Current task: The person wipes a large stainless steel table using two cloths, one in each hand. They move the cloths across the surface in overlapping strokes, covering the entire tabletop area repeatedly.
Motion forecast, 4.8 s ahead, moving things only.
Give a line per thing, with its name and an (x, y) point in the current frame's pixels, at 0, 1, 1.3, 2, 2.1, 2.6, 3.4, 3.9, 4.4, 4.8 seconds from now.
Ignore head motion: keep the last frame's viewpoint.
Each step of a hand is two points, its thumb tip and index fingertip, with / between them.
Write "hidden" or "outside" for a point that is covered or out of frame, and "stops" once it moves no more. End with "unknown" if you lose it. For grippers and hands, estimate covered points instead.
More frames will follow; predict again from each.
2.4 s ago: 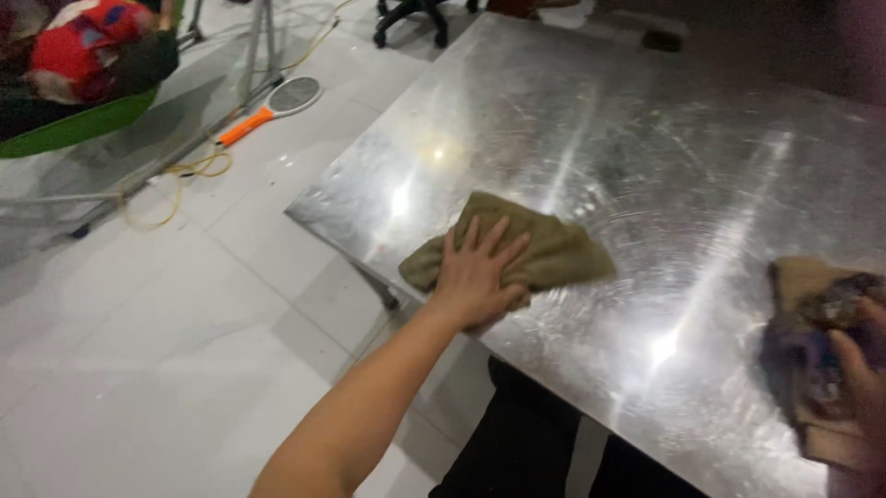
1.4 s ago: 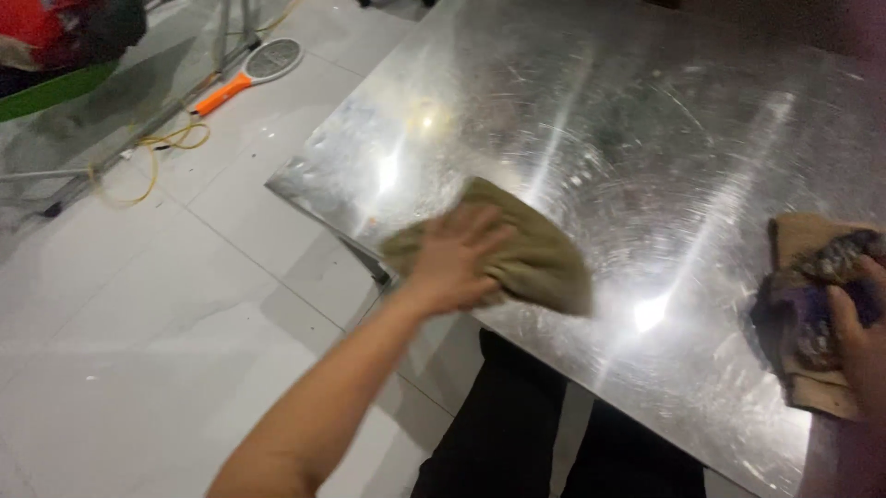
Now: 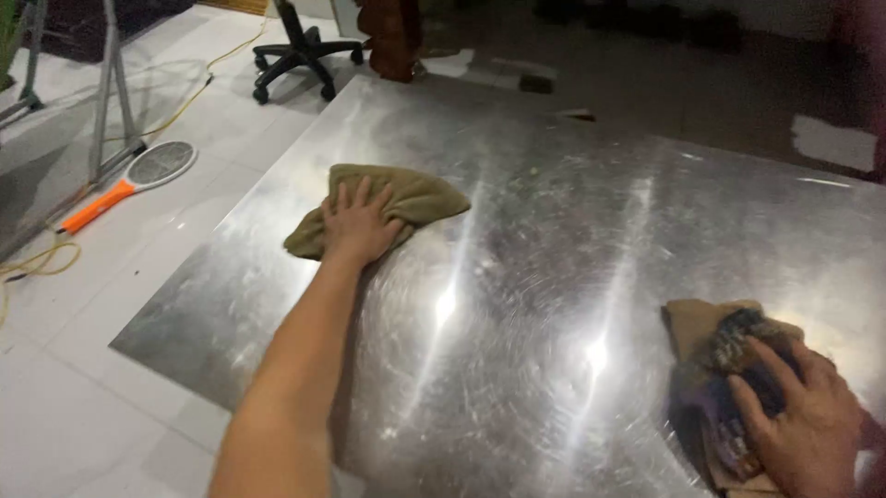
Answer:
olive green cloth: (377, 208) (406, 261) (523, 185) (575, 287) (563, 256) (594, 199) (598, 203) (597, 202) (592, 201) (581, 213)
tan and purple patterned cloth bundle: (741, 387) (766, 313) (752, 311) (787, 380) (808, 349) (707, 174) (804, 163) (856, 176) (677, 163) (748, 322)
left hand: (404, 219)/(390, 185) (425, 279)/(420, 235) (556, 208)/(544, 173) (581, 334)/(604, 281) (576, 292)/(585, 242) (628, 229)/(618, 173) (621, 224)/(622, 174) (619, 226)/(625, 173) (619, 223)/(622, 166) (608, 229)/(613, 184)
right hand: (736, 380)/(752, 341) (746, 294)/(767, 264) (733, 291)/(758, 257) (779, 363)/(792, 321) (797, 325)/(815, 290) (673, 161)/(695, 144) (771, 137)/(794, 124) (841, 153)/(849, 135) (654, 148)/(662, 131) (735, 319)/(733, 282)

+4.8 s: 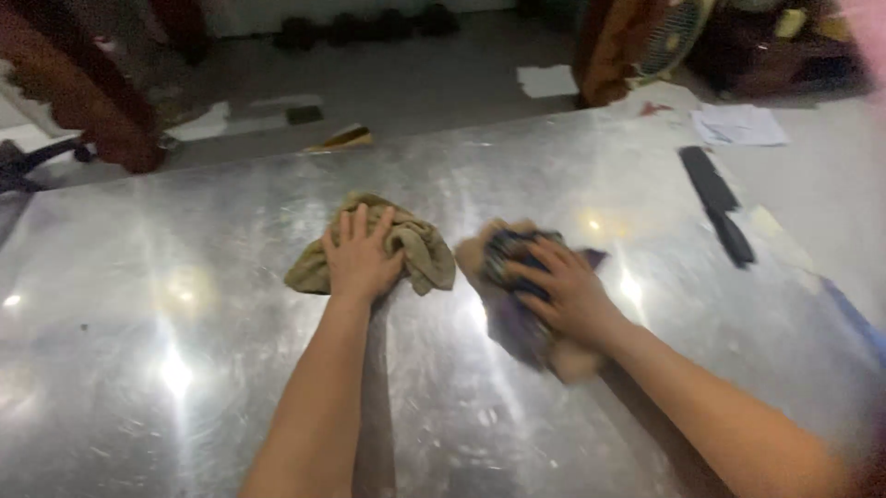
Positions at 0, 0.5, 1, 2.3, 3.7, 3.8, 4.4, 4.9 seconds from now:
olive green cloth: (374, 249) (418, 281) (417, 293) (404, 297) (408, 296) (402, 295) (404, 300) (424, 302)
tan and purple patterned cloth bundle: (529, 293) (630, 228) (613, 201) (579, 187) (600, 134) (595, 154) (594, 334) (494, 162)
left hand: (404, 254)/(390, 211) (448, 291)/(439, 241) (449, 299)/(436, 250) (432, 314)/(423, 257) (435, 316)/(425, 249) (432, 310)/(422, 252) (433, 317)/(426, 261) (452, 319)/(438, 260)
right hand: (520, 295)/(507, 265) (619, 217)/(619, 194) (596, 197)/(599, 174) (563, 177)/(565, 157) (578, 125)/(589, 111) (577, 146)/(585, 132) (564, 337)/(564, 297) (473, 147)/(479, 136)

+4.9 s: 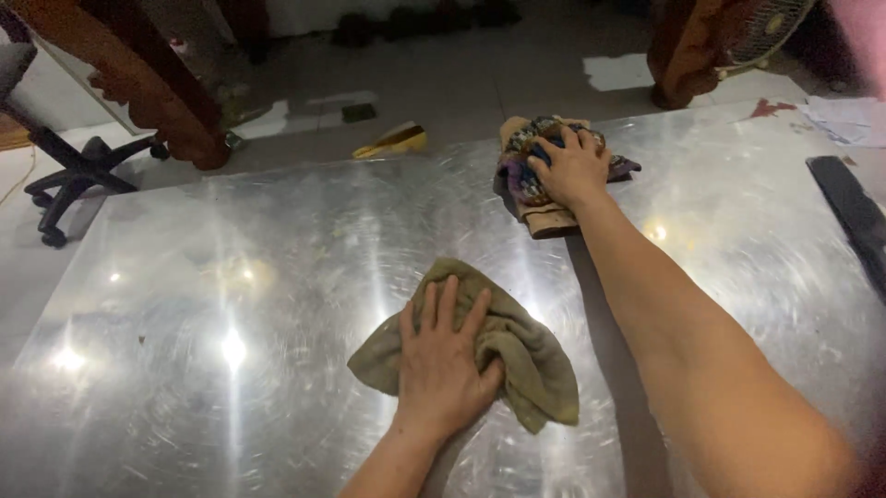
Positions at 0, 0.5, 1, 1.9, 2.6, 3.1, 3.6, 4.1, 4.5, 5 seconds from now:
olive green cloth: (468, 343) (463, 188) (484, 239) (507, 193) (438, 178) (380, 205) (364, 237) (373, 286) (389, 317) (251, 364)
tan and purple patterned cloth bundle: (554, 172) (625, 319) (649, 352) (649, 352) (652, 344) (657, 353) (656, 347) (650, 351) (631, 361) (415, 263)
left hand: (498, 365)/(487, 294) (502, 185)/(482, 151) (504, 253)/(526, 225) (513, 203)/(525, 170) (471, 174)/(418, 157) (411, 196)/(361, 180) (381, 249)/(369, 217) (384, 294)/(375, 250) (416, 350)/(401, 281) (297, 371)/(268, 319)
right hand: (531, 155)/(538, 141) (612, 316)/(600, 280) (630, 349)/(616, 310) (628, 356)/(616, 314) (639, 356)/(627, 311) (642, 359)/(631, 317) (641, 354)/(631, 312) (637, 355)/(624, 312) (610, 363)/(597, 315) (353, 266)/(364, 224)

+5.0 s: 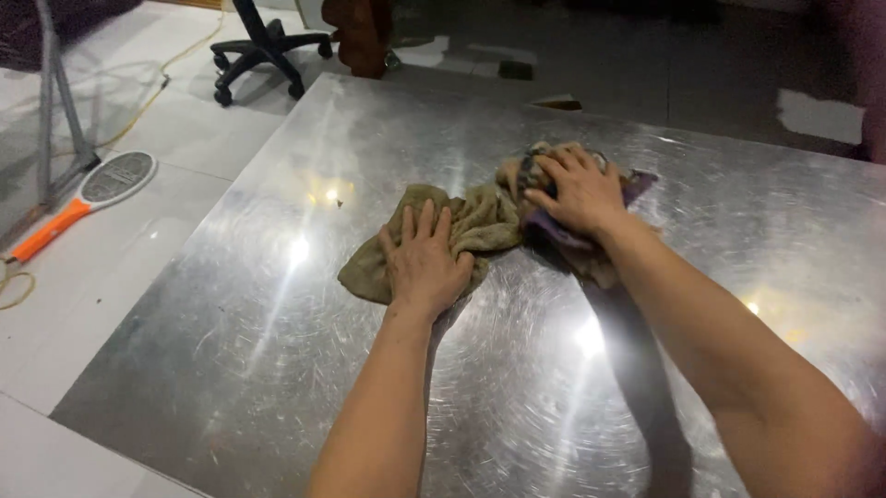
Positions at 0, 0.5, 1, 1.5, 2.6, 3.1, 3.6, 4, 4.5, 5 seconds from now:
olive green cloth: (426, 242) (473, 243) stops
tan and purple patterned cloth bundle: (574, 205) (611, 210) (594, 203) (579, 200) (509, 169) (613, 240) (594, 197) (594, 194) (636, 273) (600, 146)
left hand: (464, 258)/(446, 212) (507, 261)/(489, 215) (491, 252)/(484, 208) (491, 251)/(482, 206) (496, 243)/(458, 199) (501, 240)/(466, 196) (501, 243)/(480, 198) (499, 240)/(478, 195) stops
right hand: (522, 191)/(536, 161) (550, 191)/(576, 154) (550, 174)/(552, 153) (532, 175)/(534, 151) (466, 168)/(451, 147) (554, 233)/(541, 203) (539, 187)/(534, 166) (540, 173)/(538, 154) (575, 259)/(564, 223) (559, 123)/(560, 107)

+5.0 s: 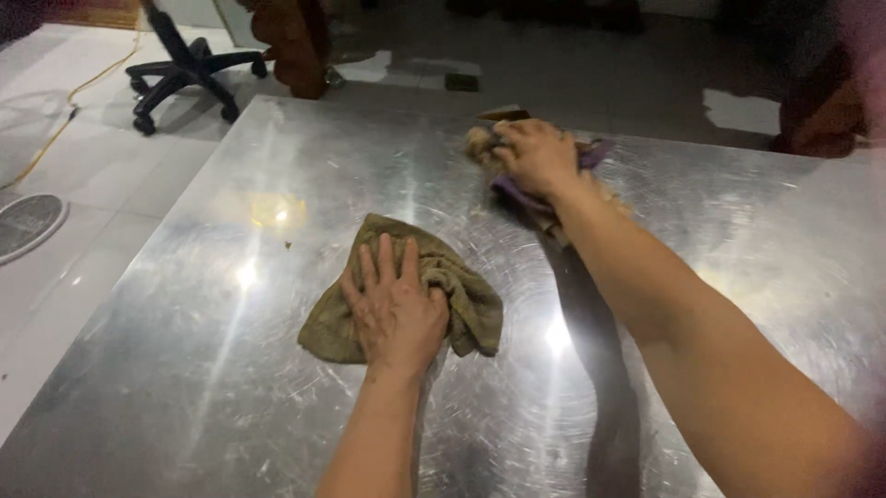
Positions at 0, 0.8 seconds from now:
olive green cloth: (401, 293) (393, 276)
tan and purple patterned cloth bundle: (543, 172) (648, 439)
right hand: (498, 149)/(498, 131) (571, 423)/(567, 384)

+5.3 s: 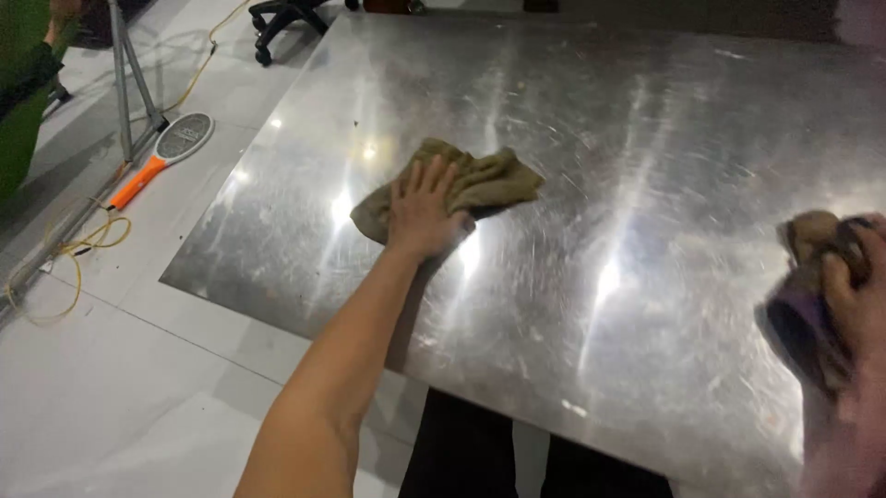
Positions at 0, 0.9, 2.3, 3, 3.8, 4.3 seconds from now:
olive green cloth: (440, 190) (452, 100) (438, 141) (626, 246) (532, 242) (394, 251)
tan and purple patterned cloth bundle: (828, 297) (816, 292) (832, 284) (850, 292) (766, 284) outside
left hand: (469, 215)/(456, 163) (475, 101)/(460, 67) (453, 147)/(454, 110) (642, 287)/(663, 221) (559, 281)/(555, 213) (407, 268)/(403, 216)
right hand: (832, 260)/(847, 228) (787, 255)/(809, 219) (799, 241)/(825, 208) (797, 243)/(827, 215) (671, 241)/(710, 199) outside

